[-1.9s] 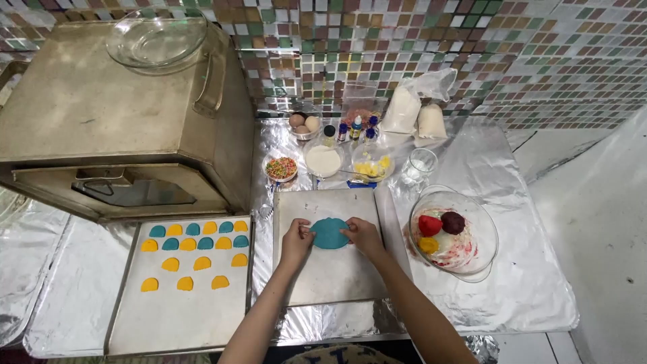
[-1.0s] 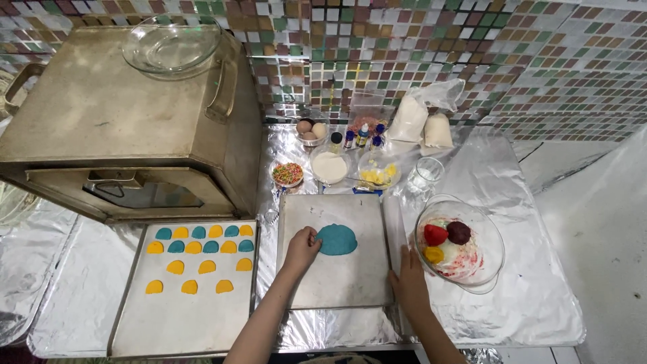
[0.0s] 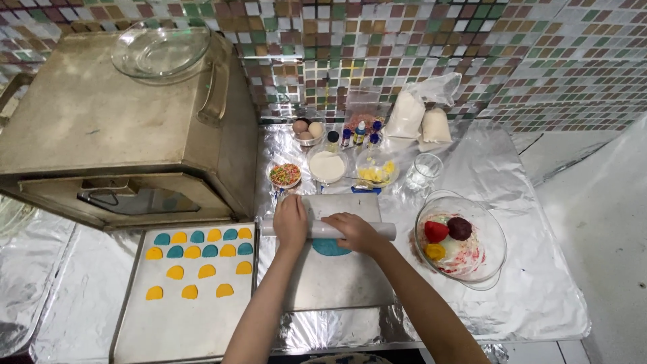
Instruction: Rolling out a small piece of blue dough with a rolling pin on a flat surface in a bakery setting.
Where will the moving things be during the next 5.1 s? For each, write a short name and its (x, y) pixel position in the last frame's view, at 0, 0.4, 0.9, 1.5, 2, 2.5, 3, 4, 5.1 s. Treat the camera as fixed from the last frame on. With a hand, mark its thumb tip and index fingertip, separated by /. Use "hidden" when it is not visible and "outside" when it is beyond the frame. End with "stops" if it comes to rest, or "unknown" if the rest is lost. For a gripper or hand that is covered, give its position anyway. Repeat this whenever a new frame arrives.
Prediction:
gray rolling pin: (328, 230) (328, 229) (327, 231) (328, 232) (328, 238) (328, 240) (329, 246) (330, 252) (329, 238)
left hand: (300, 198)/(300, 201) (306, 208)/(308, 201) (306, 206)/(306, 201) (318, 203)/(305, 192) (318, 213)/(308, 199) (316, 218)/(303, 207) (318, 228)/(303, 212) (319, 243)/(306, 225) (320, 215)/(307, 201)
right hand: (338, 237)/(321, 219) (337, 201)/(340, 194) (333, 206)/(339, 191) (333, 209)/(337, 193) (332, 220)/(336, 202) (333, 224)/(339, 211) (335, 235)/(340, 216) (335, 251)/(340, 229) (331, 220)/(340, 202)

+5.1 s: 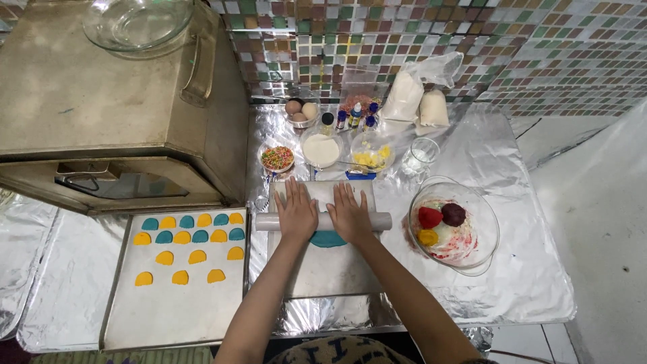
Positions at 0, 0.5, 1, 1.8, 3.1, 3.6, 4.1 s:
gray rolling pin: (323, 221) (324, 228) (324, 237) (326, 238) (325, 242) stops
left hand: (315, 198)/(302, 184) (316, 211)/(303, 195) (318, 228)/(306, 214) (317, 205)/(304, 191) (322, 216)/(315, 194) (322, 218)/(314, 196) (321, 223)/(314, 201)
right hand: (326, 203)/(335, 185) (328, 217)/(336, 196) (329, 237)/(333, 215) (327, 209)/(336, 194) (325, 221)/(328, 199) (323, 222)/(326, 201) (325, 228)/(327, 205)

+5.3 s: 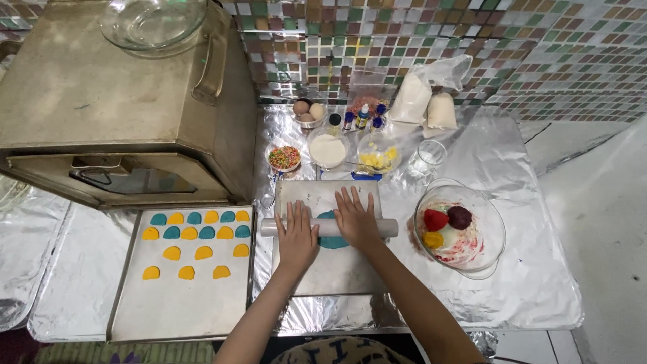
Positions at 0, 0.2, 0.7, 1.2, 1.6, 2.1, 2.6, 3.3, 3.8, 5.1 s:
gray rolling pin: (330, 227) (329, 233) (329, 227) (329, 230) (330, 225) (329, 219) (329, 222) (329, 219) (329, 213) (329, 211)
left hand: (319, 224)/(306, 207) (317, 221)/(305, 206) (318, 204)/(307, 192) (318, 211)/(310, 195) (316, 203)/(311, 189) (323, 210)/(311, 195) (321, 219)/(309, 199) (319, 207)/(308, 197) (319, 199)/(311, 189) (322, 200)/(312, 188)
right hand: (333, 210)/(336, 193) (335, 220)/(335, 199) (333, 207)/(336, 191) (332, 216)/(334, 196) (334, 213)/(341, 194) (335, 201)/(341, 190) (336, 208)/(340, 191) (333, 207)/(339, 188) (331, 201)/(337, 186) (330, 194)/(335, 178)

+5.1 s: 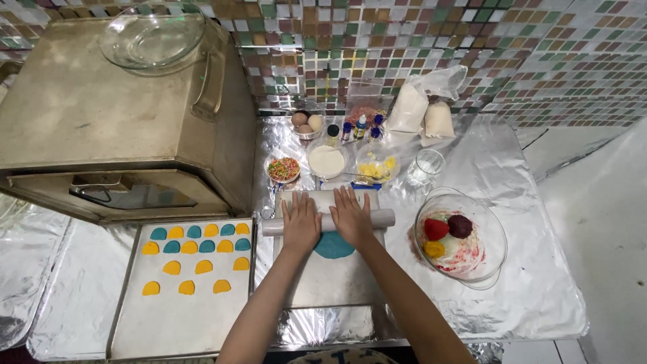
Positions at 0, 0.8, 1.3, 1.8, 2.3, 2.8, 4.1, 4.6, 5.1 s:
gray rolling pin: (329, 222) (329, 230) (329, 229) (331, 229) (331, 236) (331, 243) (331, 245) (330, 230) (331, 239)
left hand: (322, 212)/(311, 199) (322, 222)/(310, 210) (320, 216)/(309, 205) (321, 207)/(309, 196) (322, 220)/(311, 206) (326, 236)/(314, 220) (330, 247)/(317, 225) (325, 206)/(307, 191) (321, 220)/(308, 205)
right hand: (329, 205)/(335, 189) (331, 221)/(335, 203) (331, 220)/(335, 201) (331, 210)/(340, 197) (335, 217)/(338, 200) (337, 230)/(339, 210) (335, 242)/(340, 219) (333, 203)/(340, 188) (336, 221)/(342, 201)

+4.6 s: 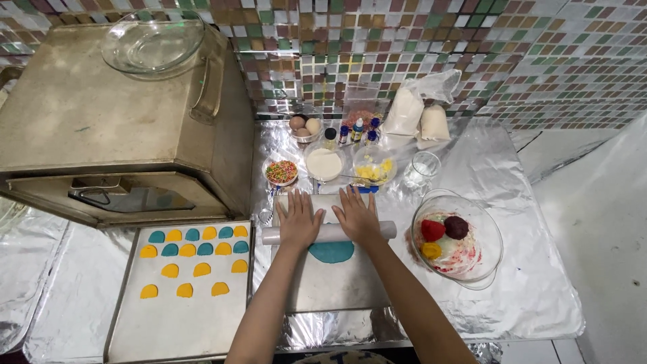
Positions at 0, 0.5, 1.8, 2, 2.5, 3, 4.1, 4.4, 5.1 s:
gray rolling pin: (329, 233) (330, 241) (330, 235) (329, 235) (331, 251) (331, 244) (331, 246) (330, 235) (331, 253)
left hand: (324, 208)/(306, 194) (320, 223)/(307, 208) (319, 212)/(309, 201) (318, 212)/(308, 200) (320, 243)/(311, 225) (322, 236)/(310, 218) (323, 240)/(309, 223) (319, 214)/(307, 202) (322, 255)/(306, 232)
right hand: (332, 206)/(339, 190) (335, 223)/(341, 204) (334, 209)/(342, 193) (334, 206)/(343, 191) (341, 240)/(347, 218) (336, 232)/(346, 213) (338, 237)/(346, 215) (333, 211)/(342, 194) (342, 251)/(349, 226)

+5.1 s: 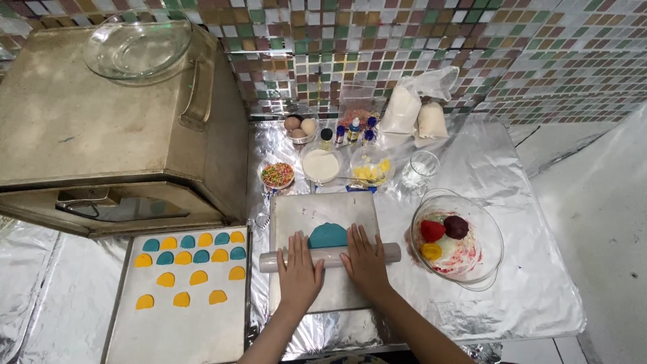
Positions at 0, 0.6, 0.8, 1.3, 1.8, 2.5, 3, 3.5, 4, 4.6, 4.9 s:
blue dough piece: (329, 241) (329, 241) (329, 241) (329, 241) (329, 241) (332, 243) (332, 245) (331, 248) (332, 251) (341, 262) (329, 240)
gray rolling pin: (330, 257) (327, 242) (330, 249) (331, 269) (348, 264) (394, 255) stops
left hand: (321, 260)/(305, 236) (318, 220)/(301, 208) (321, 235)/(306, 217) (329, 294)/(309, 260) (302, 265)/(298, 243) (317, 233)/(314, 228) (318, 233)/(314, 230) (324, 236)/(320, 236) (328, 243)/(324, 243) (347, 286)/(347, 264) (320, 236)/(320, 236)
right hand: (341, 254)/(348, 229) (329, 219)/(340, 200) (333, 235)/(342, 212) (343, 285)/(345, 257) (356, 279)/(356, 258) (389, 269)/(403, 248) (388, 267)/(403, 249) (387, 267)/(403, 249) (386, 271)/(385, 257) (348, 257)/(339, 253) (328, 238)/(334, 227)

